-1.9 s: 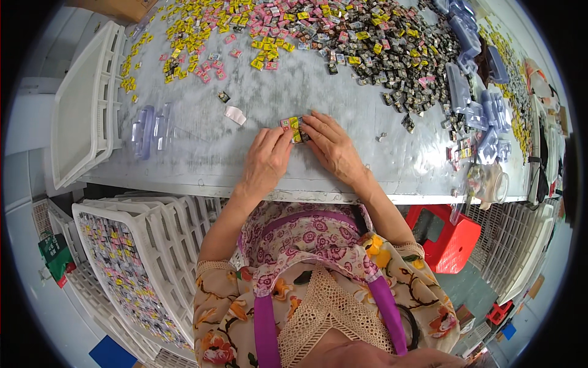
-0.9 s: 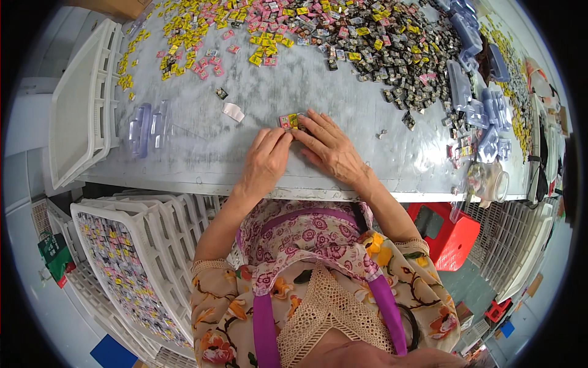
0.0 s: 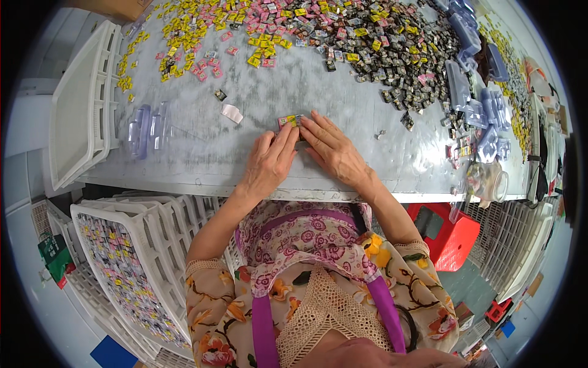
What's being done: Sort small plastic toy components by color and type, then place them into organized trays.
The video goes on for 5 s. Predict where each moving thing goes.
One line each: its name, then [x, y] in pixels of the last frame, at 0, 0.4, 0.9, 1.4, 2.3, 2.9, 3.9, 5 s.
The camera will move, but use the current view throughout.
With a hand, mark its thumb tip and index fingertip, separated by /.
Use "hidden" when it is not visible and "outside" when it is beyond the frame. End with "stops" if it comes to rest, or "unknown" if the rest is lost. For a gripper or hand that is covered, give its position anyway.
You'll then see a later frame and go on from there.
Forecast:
clear blister pack filled with tiles: [293, 129] [297, 129] [294, 129] [293, 127] [291, 129] [307, 127] [110, 301] hidden
left hand: [291, 152]/[293, 130] [291, 154]/[294, 130] [298, 160]/[305, 133] [299, 158]/[304, 133] [277, 150]/[271, 121] [275, 140]/[261, 124] [112, 315]/[109, 309] [101, 174]/[96, 162]
right hand: [310, 150]/[302, 127] [319, 147]/[315, 122] [318, 152]/[312, 130] [316, 150]/[313, 129] [315, 145]/[312, 114] [323, 138]/[321, 111] [278, 145]/[267, 128] [263, 143]/[255, 133]

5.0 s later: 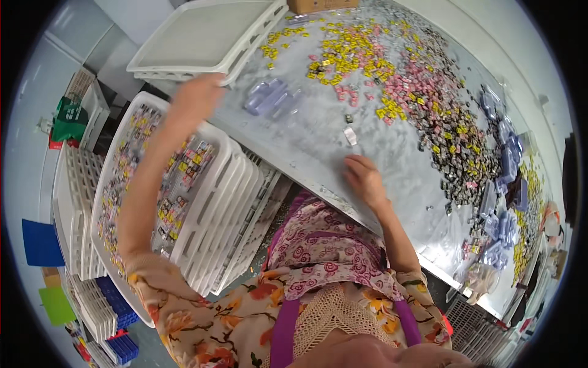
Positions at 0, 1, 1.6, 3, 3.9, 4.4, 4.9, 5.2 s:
pink toy tile: hidden hidden hidden [385, 155] [385, 157] [387, 162] [372, 177] [373, 177]
black toy tile: hidden hidden hidden [390, 157] [389, 162] [391, 163] [375, 178] [377, 179]
yellow toy tile: hidden hidden [399, 132] hidden [395, 166] [395, 164] [378, 179] [381, 180]
left hand: [216, 95]/[215, 83] [317, 104]/[311, 100] [383, 133]/[385, 121] [374, 157]/[389, 146] [380, 164]/[388, 149] [385, 168]/[390, 158] [368, 182]/[373, 171] [367, 184]/[372, 172]
right hand: [349, 171]/[347, 160] [397, 145]/[397, 135] [398, 139]/[401, 127] [392, 164]/[396, 154] [398, 173]/[399, 159] [396, 172]/[399, 163] [382, 186]/[384, 176] [384, 187]/[386, 178]

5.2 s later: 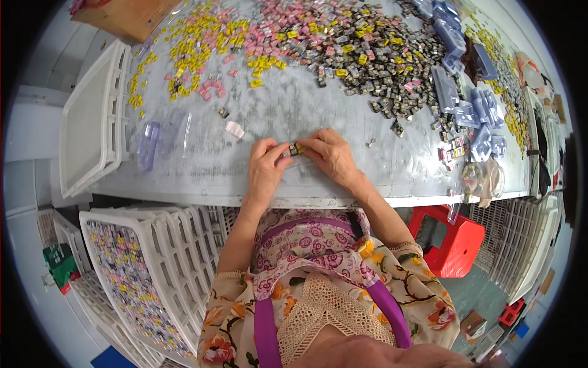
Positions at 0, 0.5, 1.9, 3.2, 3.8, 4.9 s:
black and orange toy tile: hidden hidden hidden hidden [304, 80] [291, 120]
black toy tile: hidden hidden [287, 108] [285, 115] stops
left hand: [288, 159]/[285, 145] [287, 126]/[288, 108] [262, 104]/[262, 89] [288, 124]/[285, 110] [286, 126]/[280, 112] [283, 125]/[282, 114]
right hand: [306, 153]/[301, 143] [342, 90]/[341, 74] [314, 112]/[310, 100] [316, 85]/[311, 76] [312, 84]/[307, 76] [300, 125]/[296, 113]

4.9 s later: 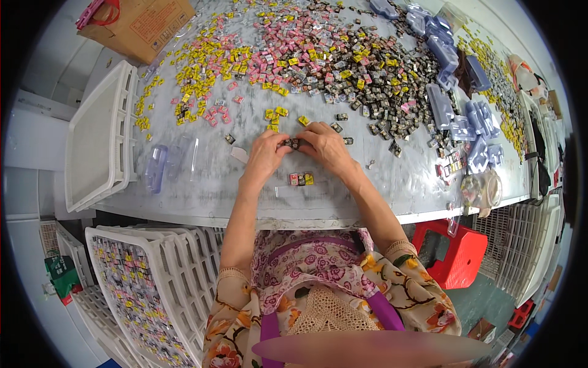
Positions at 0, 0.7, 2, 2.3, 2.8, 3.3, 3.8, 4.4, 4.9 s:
black toy tile: hidden hidden hidden hidden [274, 118] [288, 144] stops
yellow toy tile: [303, 121] [303, 121] [303, 121] [303, 121] [303, 121] [303, 121] [303, 121] [306, 131] [309, 140]
left hand: [288, 148]/[286, 138] [288, 145]/[288, 133] [312, 135]/[313, 124] [334, 116]/[341, 108] [270, 120]/[276, 110] [288, 150]/[283, 138] [288, 150]/[283, 137] [255, 140]/[254, 129] [248, 116]/[243, 110]
right hand: [304, 148]/[300, 136] [310, 149]/[308, 134] [380, 113]/[382, 107] [387, 117]/[387, 110] [386, 118]/[385, 107] [305, 149]/[302, 137] [305, 148]/[302, 135] [311, 129]/[303, 121] [312, 145]/[311, 133]

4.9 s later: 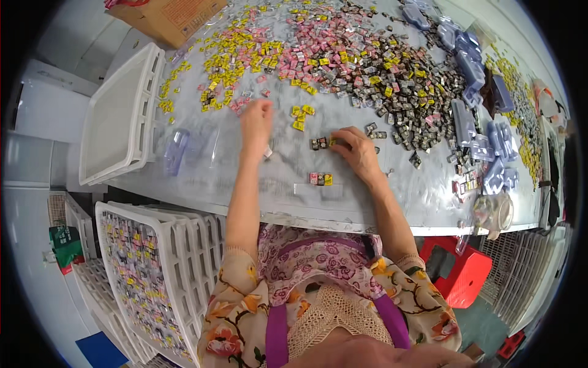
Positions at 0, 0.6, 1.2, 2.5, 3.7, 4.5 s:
pink toy tile: hidden [296, 141] [309, 148] stops
left hand: [273, 111]/[269, 104] [299, 146]/[297, 135] [313, 155]/[311, 142] [291, 153]/[298, 139] [294, 60]/[297, 53] [329, 111]/[330, 105]
right hand: [334, 147]/[334, 135] [332, 148]/[332, 135] [334, 152]/[331, 140] [336, 142]/[334, 133] [335, 140]/[332, 134] [339, 130]/[344, 112]

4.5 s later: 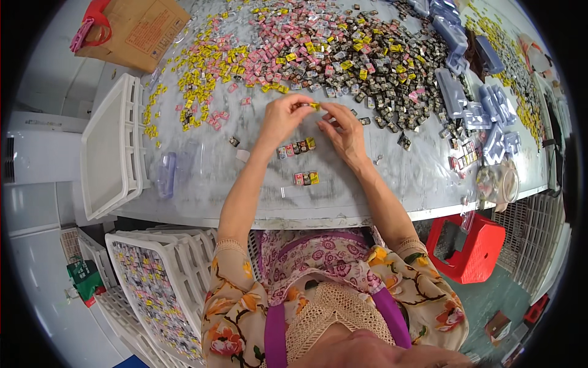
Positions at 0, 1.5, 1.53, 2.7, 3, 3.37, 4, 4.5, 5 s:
yellow toy tile: [314, 106] [319, 142] stops
dark toy tile: hidden hidden hidden hidden hidden hidden [299, 79] [249, 99] [239, 111]
left hand: [306, 107]/[307, 100] [241, 121]/[239, 115] [240, 119]/[238, 113] [250, 127]/[250, 120] [231, 112]/[231, 106] [236, 99]/[239, 92] [296, 82]/[298, 72] [253, 104]/[251, 96] [243, 113]/[239, 109]
right hand: [320, 125]/[321, 106] [330, 138]/[327, 126] [331, 134]/[328, 123] [336, 127]/[332, 120] stops

